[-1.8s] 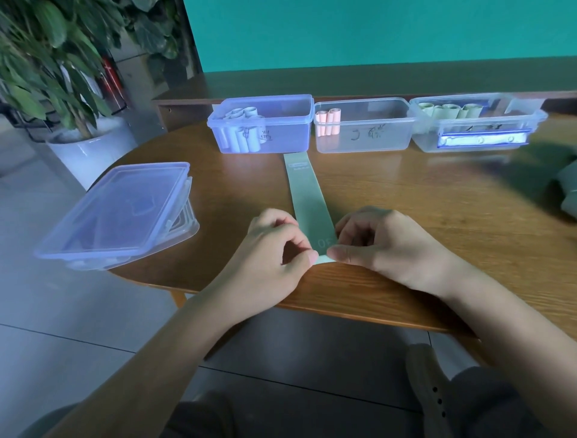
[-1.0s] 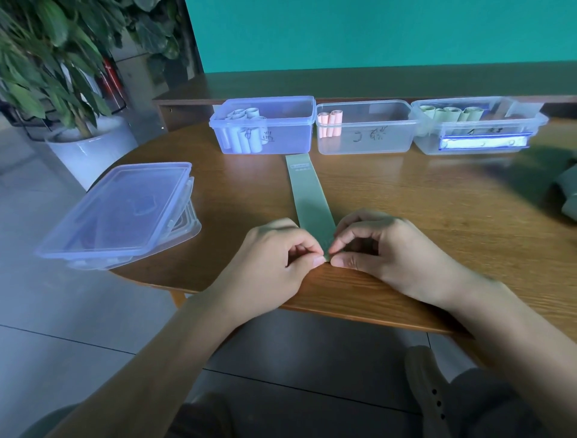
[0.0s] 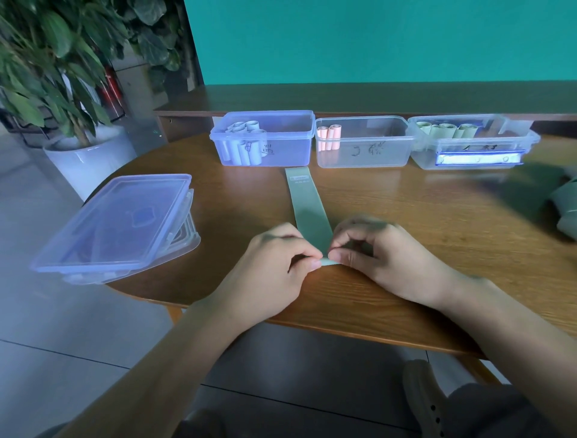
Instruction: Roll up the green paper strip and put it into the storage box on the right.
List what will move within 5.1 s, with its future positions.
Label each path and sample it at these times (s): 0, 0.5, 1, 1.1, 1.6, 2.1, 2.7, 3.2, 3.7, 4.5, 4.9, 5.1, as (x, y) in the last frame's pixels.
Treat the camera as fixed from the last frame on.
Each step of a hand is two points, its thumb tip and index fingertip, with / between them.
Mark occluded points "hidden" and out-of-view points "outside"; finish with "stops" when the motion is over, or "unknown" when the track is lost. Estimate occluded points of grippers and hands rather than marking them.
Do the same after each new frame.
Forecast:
green paper strip: (309, 212) (309, 209) (308, 207) (308, 206) (307, 202) (307, 199) stops
left hand: (315, 256)/(321, 256) (313, 253)/(317, 252) (314, 249)/(314, 244) (315, 250)/(314, 245) (303, 229)/(306, 227) (307, 237)/(309, 228) (307, 228)/(308, 223) (306, 224)/(306, 219) (305, 222)/(306, 220) stops
right hand: (331, 258)/(330, 257) (330, 249)/(327, 252) (329, 247)/(321, 243) (328, 245)/(321, 242) (322, 238)/(317, 232) (323, 237)/(317, 226) (323, 236)/(315, 225) (323, 231)/(313, 220) (320, 231)/(310, 221) stops

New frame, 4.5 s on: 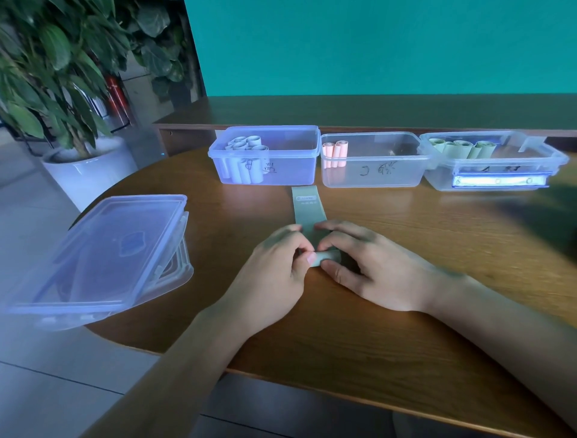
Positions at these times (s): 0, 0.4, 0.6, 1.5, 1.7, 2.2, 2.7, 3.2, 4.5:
green paper strip: (311, 223) (312, 223) (313, 224) (314, 222) (314, 221) (314, 218) (311, 219) (311, 218) (310, 210)
left hand: (309, 250)/(312, 251) (310, 251)/(313, 250) (309, 251)/(314, 250) (310, 247)/(311, 242) (313, 250)/(313, 248) (312, 246)/(311, 236) (311, 244)/(310, 240) (310, 236)/(309, 223) (306, 226)/(310, 215)
right hand: (327, 264)/(317, 250) (326, 263)/(315, 248) (326, 262)/(318, 250) (327, 259)/(320, 246) (328, 259)/(320, 246) (329, 251)/(317, 242) (327, 249)/(319, 247) (328, 240)/(326, 239) (320, 234)/(315, 218)

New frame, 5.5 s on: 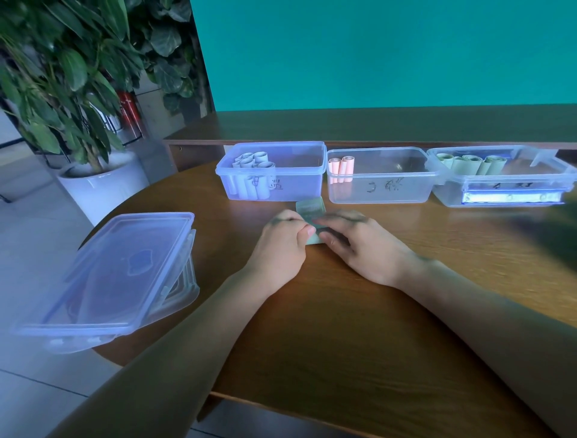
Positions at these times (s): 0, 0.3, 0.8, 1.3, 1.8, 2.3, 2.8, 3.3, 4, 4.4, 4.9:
green paper strip: (313, 224) (315, 224) (311, 218) (313, 218) (313, 212) (313, 205) (319, 216) (328, 221) (342, 217) (476, 178) (552, 142)
left hand: (303, 221)/(306, 225) (309, 221)/(312, 216) (312, 232)/(309, 218) (307, 226)/(310, 208) (306, 216)/(305, 195) (308, 210)/(309, 194) (313, 219)/(317, 208) (313, 211)/(321, 208) (340, 224)/(344, 205) (465, 189)/(464, 169) (503, 173)/(478, 159)
right hand: (323, 234)/(312, 220) (320, 236)/(316, 224) (322, 226)/(316, 226) (324, 227)/(319, 214) (326, 220)/(318, 205) (324, 213)/(317, 194) (333, 220)/(326, 207) (335, 231)/(331, 211) (354, 228)/(353, 208) (497, 182)/(493, 171) (562, 137)/(566, 135)

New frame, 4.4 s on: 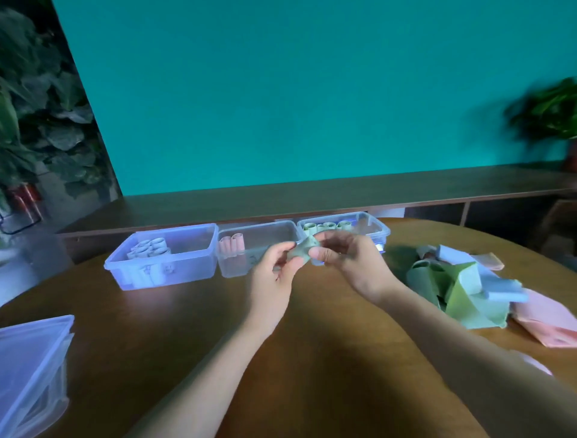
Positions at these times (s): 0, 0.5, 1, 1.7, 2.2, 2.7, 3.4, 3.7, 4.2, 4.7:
green paper strip: (304, 249) (362, 212) (358, 228) (357, 226) (362, 225) stops
green paper strip: (471, 298) (471, 298) (471, 298) (471, 298) (471, 298) (471, 298) (461, 302) (477, 294) (482, 245) (347, 293)
left hand: (299, 258)/(296, 244) (330, 240)/(318, 230) (330, 242)/(323, 238) (334, 243)/(326, 236) (333, 243)/(324, 233) (358, 264)/(344, 244) (440, 303)/(430, 282) (454, 289)/(456, 262) (447, 198)/(446, 185) (358, 134)/(345, 149)
right hand: (312, 252)/(313, 243) (366, 209)/(369, 207) (357, 226)/(357, 219) (356, 226)/(357, 212) (367, 219)/(364, 211) (392, 236)/(392, 229) (474, 312)/(471, 302) (484, 293)/(478, 288) (461, 193)/(452, 192) (371, 151)/(375, 162)

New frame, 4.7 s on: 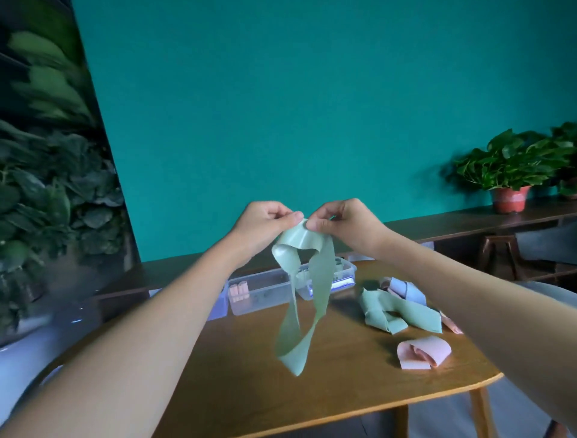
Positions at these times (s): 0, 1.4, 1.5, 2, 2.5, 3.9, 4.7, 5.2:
green paper strip: (303, 289) (295, 303) (291, 306) (276, 306) (251, 375) (254, 377) (235, 346) (236, 395)
left hand: (301, 217)/(296, 223) (250, 250)/(243, 247) (249, 248)/(243, 245) (252, 234)/(243, 239) (237, 292)/(240, 283) (266, 313)/(258, 304) (209, 238)/(213, 231) (215, 308)/(217, 304)
right hand: (307, 224)/(310, 228) (269, 259)/(281, 256) (268, 264)/(280, 259) (271, 250)/(281, 247) (256, 318)/(266, 315) (266, 294)/(259, 302) (230, 246)/(235, 243) (229, 313)/(230, 312)

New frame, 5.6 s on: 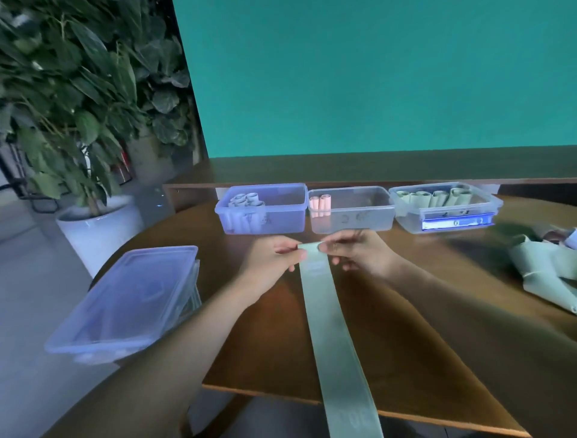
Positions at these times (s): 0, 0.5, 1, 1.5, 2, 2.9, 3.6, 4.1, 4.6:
green paper strip: (331, 334) (318, 311) (309, 293) (307, 287) (307, 288) (303, 284) (301, 279) (302, 275) (300, 271)
left hand: (303, 252)/(303, 248) (287, 234)/(286, 231) (281, 234)/(271, 226) (317, 324)/(321, 319) (326, 344)/(319, 340) (323, 338)/(322, 335) (313, 324)/(316, 324) (312, 319)/(318, 314) (311, 313)/(315, 310)
right hand: (320, 248)/(320, 246) (307, 235)/(308, 236) (313, 249)/(313, 252) (329, 340)/(331, 333) (332, 350)/(333, 342) (328, 329)/(328, 330) (327, 327)/(333, 330) (329, 321)/(319, 317) (326, 318)/(317, 310)

